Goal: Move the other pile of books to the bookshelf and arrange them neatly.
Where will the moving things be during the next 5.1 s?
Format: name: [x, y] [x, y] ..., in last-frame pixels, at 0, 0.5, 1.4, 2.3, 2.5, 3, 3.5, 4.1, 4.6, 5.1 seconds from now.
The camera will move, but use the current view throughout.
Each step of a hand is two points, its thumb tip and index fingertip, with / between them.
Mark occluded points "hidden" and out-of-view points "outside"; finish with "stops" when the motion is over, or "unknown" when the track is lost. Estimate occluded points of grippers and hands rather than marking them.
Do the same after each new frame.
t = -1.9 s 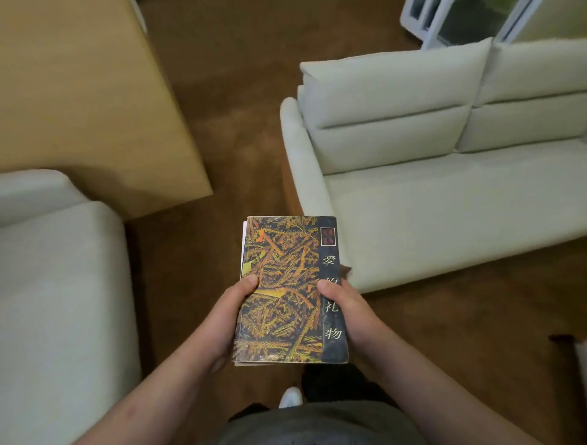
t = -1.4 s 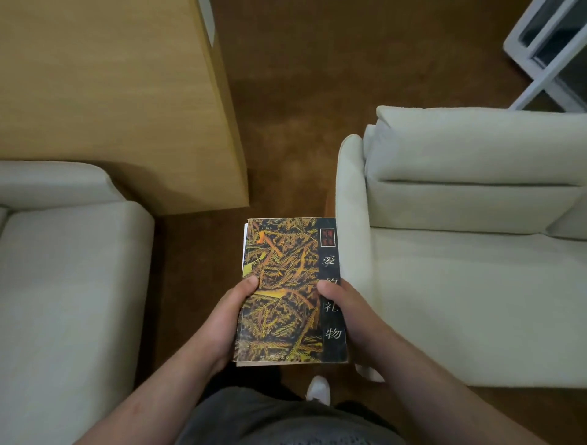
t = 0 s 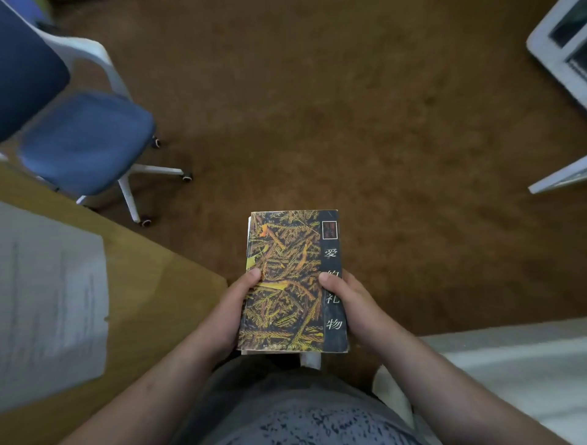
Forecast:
stack of paperback books: [293, 281] [231, 123] [98, 40] outside outside outside outside outside outside outside
left hand: [261, 270]/[279, 277] [199, 117]/[218, 129] [86, 67]/[107, 72] outside [12, 194]/[34, 210] unknown
right hand: [319, 277]/[314, 269] [247, 107]/[245, 117] [108, 33]/[108, 54] outside outside unknown

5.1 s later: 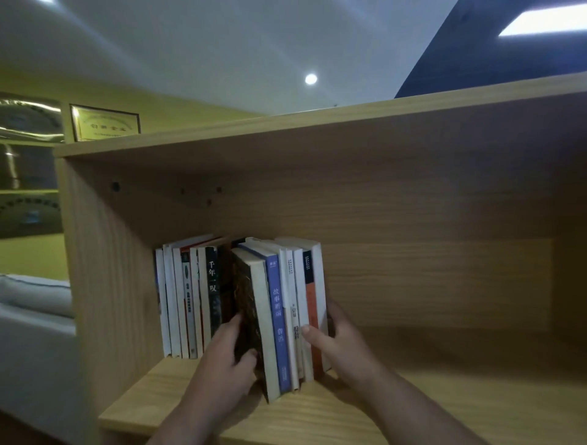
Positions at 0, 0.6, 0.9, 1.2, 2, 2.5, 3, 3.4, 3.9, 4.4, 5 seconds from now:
stack of paperback books: [283, 317] [229, 310] [202, 308] [183, 304] [223, 296] [233, 289] [245, 299] stops
white book with scales drawing: [318, 298] [300, 306] [297, 303] [279, 299] [281, 295] [287, 291] [343, 307] [335, 320] [291, 307] [282, 304] [285, 295]
black book with golden foliage cover: [254, 321] [223, 311] [215, 312] [204, 305] [217, 284] stops
left hand: [264, 346]/[247, 299] [265, 336]/[218, 283] [254, 349]/[201, 277] [242, 345]/[211, 285] [255, 346]/[256, 297] [254, 343]/[262, 298] [269, 330]/[263, 296] [301, 282]/[304, 280] [284, 278]/[278, 282] [258, 339]/[250, 321] [263, 266]/[256, 237]
right hand: [302, 323]/[303, 302] [284, 345]/[292, 297] [269, 361]/[289, 293] [251, 355]/[282, 287] [266, 332]/[270, 289] [273, 331]/[279, 290] [361, 311]/[357, 303] [349, 313]/[342, 308] [295, 352]/[303, 302] [272, 344]/[288, 279] [273, 339]/[293, 283]

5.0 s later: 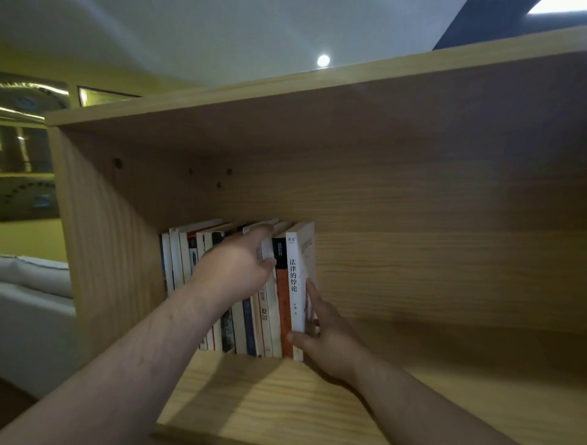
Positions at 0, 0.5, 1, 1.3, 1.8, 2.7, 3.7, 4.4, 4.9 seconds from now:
white book with leaf pattern: [272, 298] [252, 288] [191, 300] [264, 324] [374, 299] [306, 291] [296, 294] stops
peach book with white band: [258, 312] [258, 312] [258, 312] [258, 312] [258, 312] [256, 284] [194, 334] [393, 371] [320, 292]
left hand: [277, 254]/[270, 223] [237, 245]/[227, 232] [126, 265]/[133, 252] [187, 277]/[200, 258] [270, 325]/[245, 281] [263, 243]/[252, 231] [154, 320]/[159, 304] [302, 331]/[293, 302] [307, 317]/[306, 316]
right hand: [287, 333]/[308, 274] [289, 333]/[310, 274] [293, 329]/[302, 285] [343, 268]/[318, 288] [371, 309]/[372, 291] [298, 330]/[313, 284] [301, 322]/[307, 291] [435, 276]/[425, 278] [370, 319]/[363, 293]

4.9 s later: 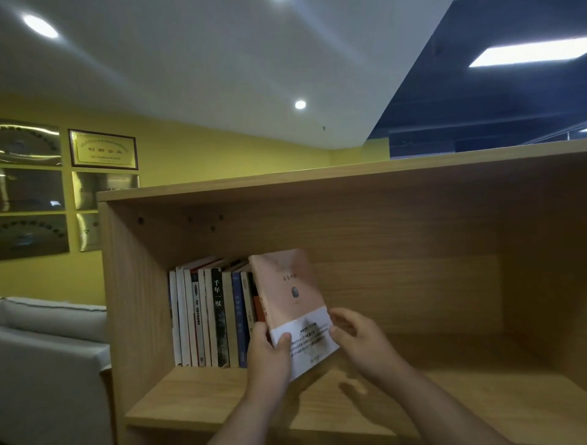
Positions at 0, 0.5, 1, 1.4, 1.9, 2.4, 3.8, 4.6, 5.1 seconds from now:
peach book with white band: [293, 310] [281, 312] [282, 308] [266, 314] stops
black book with golden foliage cover: [230, 317] [230, 317] [230, 317] [237, 305] [233, 321] [220, 325] [271, 377] [275, 312] [284, 313]
left hand: [285, 330]/[284, 329] [263, 357]/[265, 357] [234, 301]/[222, 268] [235, 291]/[225, 265] [216, 299]/[209, 274] [209, 291]/[206, 288] [268, 326]/[267, 326] [240, 371]/[236, 347] [241, 368]/[230, 333]
right hand: [330, 328]/[326, 310] [276, 337]/[284, 304] [281, 338]/[289, 306] [282, 338]/[290, 310] [280, 338]/[288, 308] [280, 338]/[291, 304] [329, 425]/[313, 352] [282, 359]/[288, 304] [285, 342]/[298, 315]

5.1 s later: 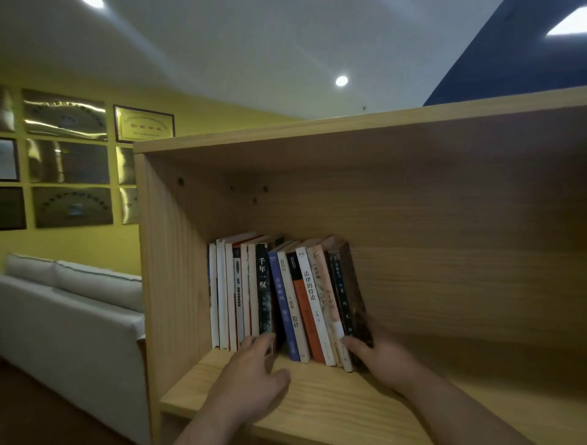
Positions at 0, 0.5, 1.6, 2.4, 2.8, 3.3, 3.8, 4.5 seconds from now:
black book with golden foliage cover: [347, 303] [391, 303] [387, 295] [335, 301] [358, 277] stops
grey book with cityscape cover: [253, 294] [252, 300] [250, 300] [241, 309] [218, 358] [399, 346] [385, 296] [345, 303]
red paperback book: [246, 294] [242, 308] [233, 290] [220, 301] [157, 339] [297, 308] [410, 284] [352, 310]
left hand: [289, 361]/[274, 319] [252, 267]/[256, 243] [260, 302]/[248, 293] [250, 328]/[244, 315] [227, 380]/[224, 357] [348, 342]/[340, 346] [321, 357]/[309, 310] [297, 332]/[270, 285]
right hand: [340, 336]/[352, 305] [338, 337]/[350, 303] [334, 354]/[349, 305] [318, 350]/[331, 300] [333, 333]/[335, 302] [411, 330]/[401, 329] [380, 310]/[385, 305] [345, 354]/[348, 308]

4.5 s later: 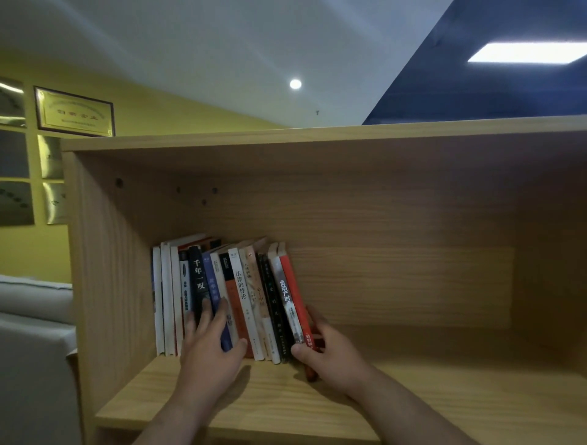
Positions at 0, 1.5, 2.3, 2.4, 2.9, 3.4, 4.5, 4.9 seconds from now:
red paperback book: [299, 307] [374, 274] [291, 300] [291, 300] stops
bunch of thin books with red dog cover: [167, 299] [167, 299] [167, 299] [167, 299] [167, 299] [169, 311] [175, 299] [149, 328]
left hand: [246, 332]/[220, 287] [345, 275]/[337, 264] [298, 327]/[303, 329] [276, 322]/[277, 312] [242, 333]/[223, 283] [185, 264]/[178, 241] [191, 262]/[166, 251] [165, 277]/[142, 276]
right hand: [291, 348]/[295, 305] [407, 274]/[398, 249] [293, 303]/[285, 296] [286, 305]/[285, 288] [281, 334]/[294, 288] stops

